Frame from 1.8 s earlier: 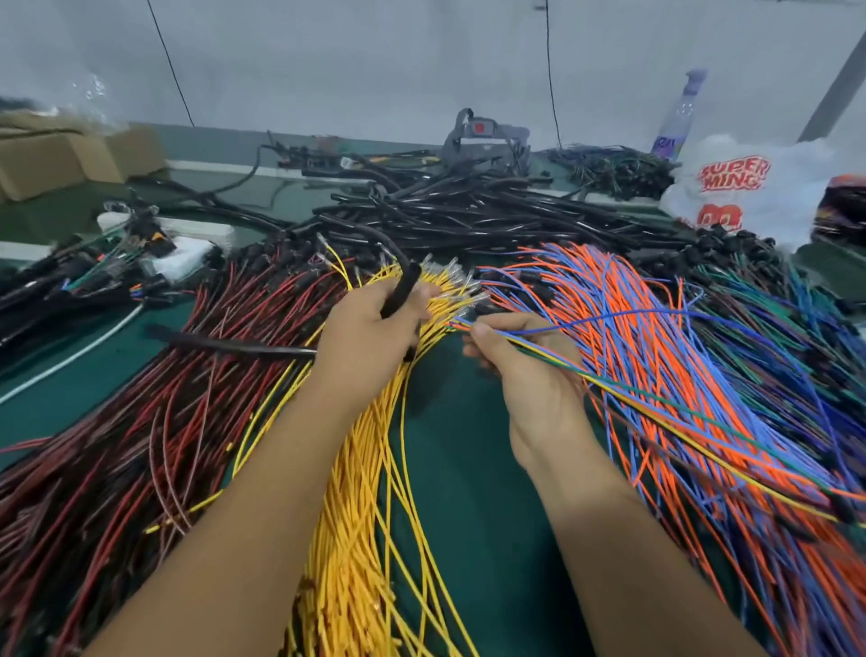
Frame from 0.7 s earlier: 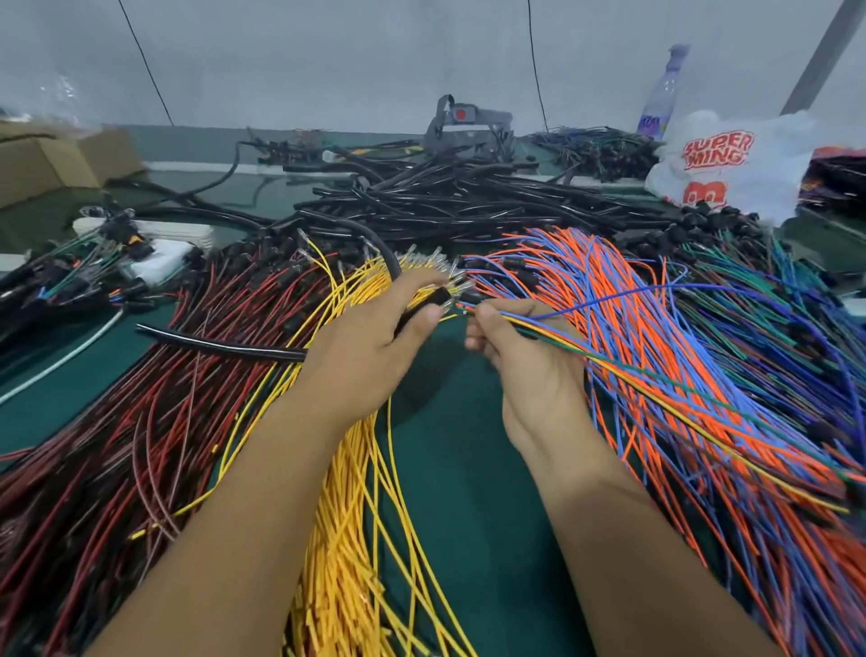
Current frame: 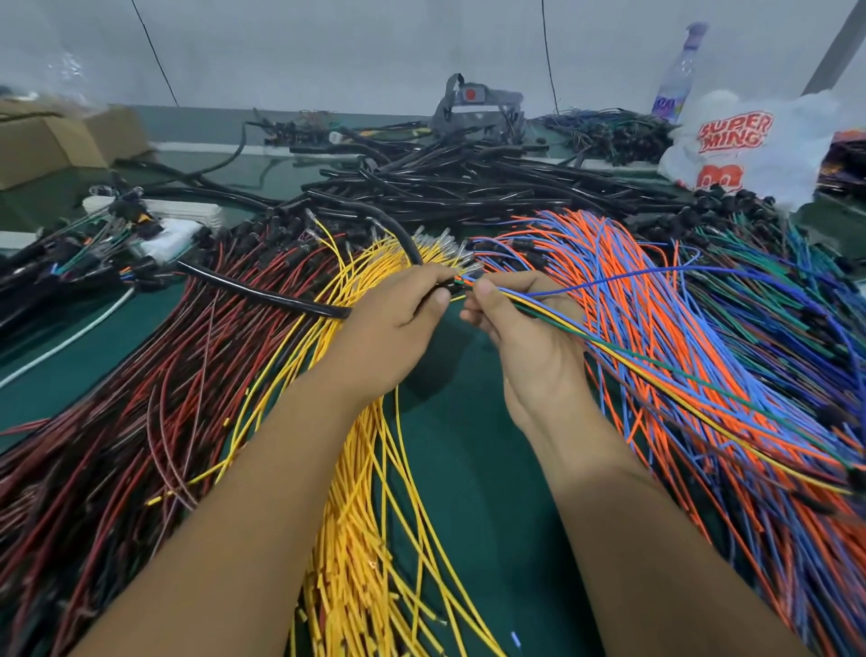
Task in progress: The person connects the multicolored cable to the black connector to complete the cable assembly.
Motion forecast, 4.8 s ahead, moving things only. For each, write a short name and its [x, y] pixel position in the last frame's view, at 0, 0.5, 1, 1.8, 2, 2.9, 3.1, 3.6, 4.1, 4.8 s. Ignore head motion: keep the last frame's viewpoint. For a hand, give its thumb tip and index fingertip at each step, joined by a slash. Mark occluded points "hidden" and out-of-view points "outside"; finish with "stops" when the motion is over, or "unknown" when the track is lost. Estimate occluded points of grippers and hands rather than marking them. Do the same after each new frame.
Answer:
black cable sleeve: [314, 309] [296, 304] [278, 295] [292, 308] [281, 299] [266, 347] [251, 345] [278, 351] [288, 330] [292, 339]
multicolored wire bundle with black connectors: [643, 366] [638, 372] [641, 359] [645, 357] [644, 359] [605, 297] [604, 301] [603, 307] [599, 313] [598, 304]
left hand: [445, 289]/[460, 278] [439, 286]/[458, 273] [446, 293]/[460, 278] [460, 313]/[475, 282] [450, 308]/[463, 287] [445, 302]/[435, 317] [431, 306]/[424, 315] [467, 305]/[445, 318] [465, 319]/[458, 312] [470, 318]/[439, 328]
right hand: [477, 283]/[479, 289] [463, 298]/[466, 293] [473, 300]/[469, 300] [476, 294]/[480, 293] [468, 300]/[470, 297] [518, 250]/[502, 244] [546, 253]/[499, 280] [543, 249]/[511, 257] [561, 257]/[495, 309] [567, 244]/[532, 294]

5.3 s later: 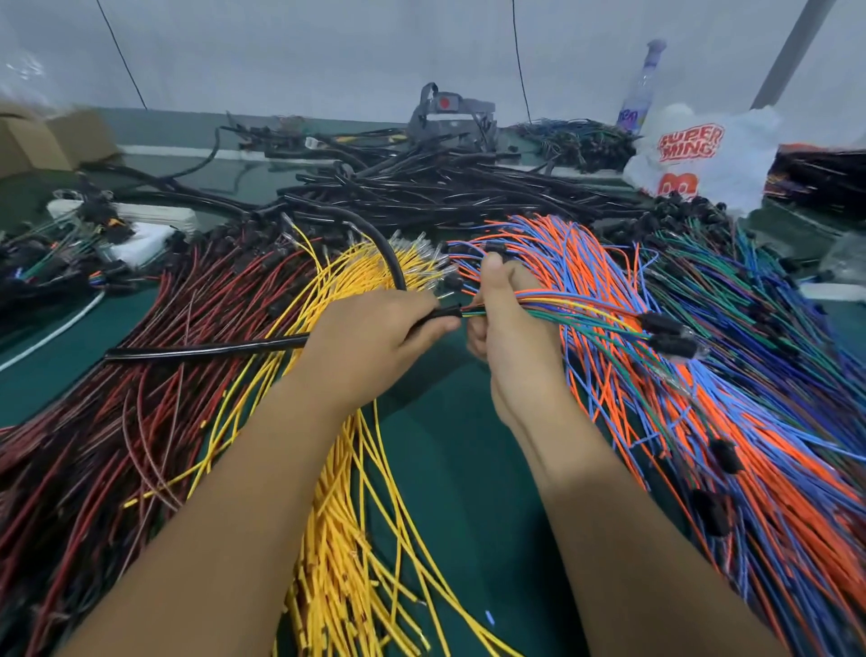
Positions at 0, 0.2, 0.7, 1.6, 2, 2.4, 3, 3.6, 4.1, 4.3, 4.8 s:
black cable sleeve: [277, 344] [286, 350] [264, 354] [259, 357] [271, 350] [255, 358] [257, 337] [262, 327] [238, 341] [247, 339] [259, 357]
multicolored wire bundle with black connectors: [548, 305] [536, 309] [507, 297] [497, 292] [493, 305] [494, 282] [495, 315] [491, 326] [475, 301] [475, 306] [463, 300]
left hand: [460, 316]/[429, 325] [471, 324]/[440, 326] [438, 306]/[420, 320] [439, 303]/[438, 302] [464, 325]/[434, 335] [443, 307]/[429, 340] [449, 332]/[449, 344] [451, 331]/[436, 344] [428, 320]/[391, 338] [430, 327]/[390, 347] [447, 316]/[422, 340]
right hand: [488, 255]/[477, 298] [469, 266]/[455, 304] [509, 247]/[501, 272] [507, 251]/[486, 272] [476, 264]/[483, 289] [515, 259]/[526, 250] [540, 252]/[519, 259] [579, 250]/[512, 266] [501, 261]/[482, 268] [502, 259]/[483, 296] [466, 271]/[474, 271]

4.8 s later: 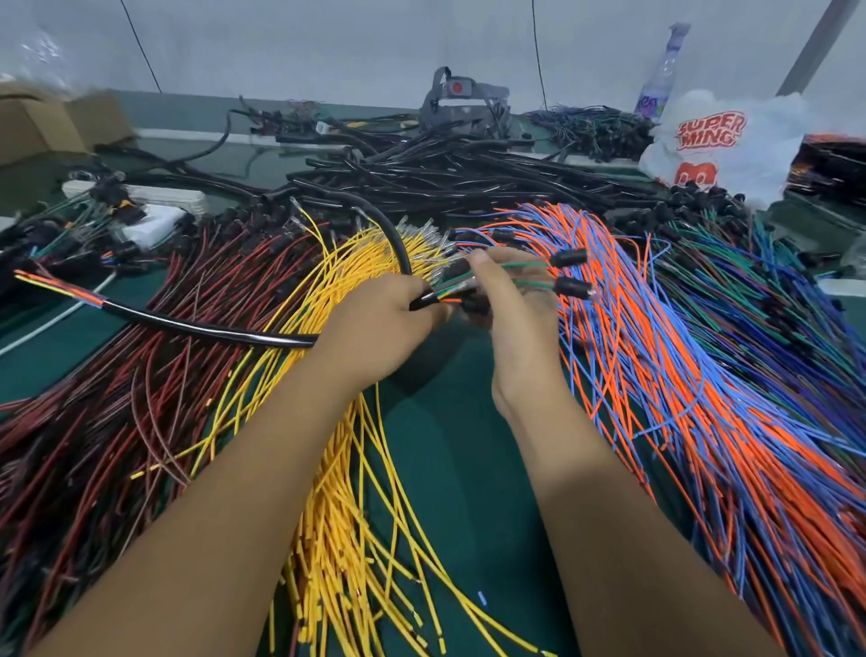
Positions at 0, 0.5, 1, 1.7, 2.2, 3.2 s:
black cable sleeve: [264, 339] [249, 347] [255, 352] [251, 355] [225, 326] [319, 267]
multicolored wire bundle with black connectors: [467, 286] [460, 279] [466, 273] [460, 268] [434, 262] [485, 248]
left hand: [451, 302]/[426, 325] [439, 289]/[428, 292] [436, 282]/[435, 288] [428, 282]/[421, 316] [409, 269]/[410, 241] [358, 271]/[335, 288]
right hand: [471, 257]/[479, 257] [467, 271]/[471, 271] [466, 288]/[483, 276] [477, 281]/[474, 272] [469, 272]/[471, 285] [500, 263]/[509, 259]

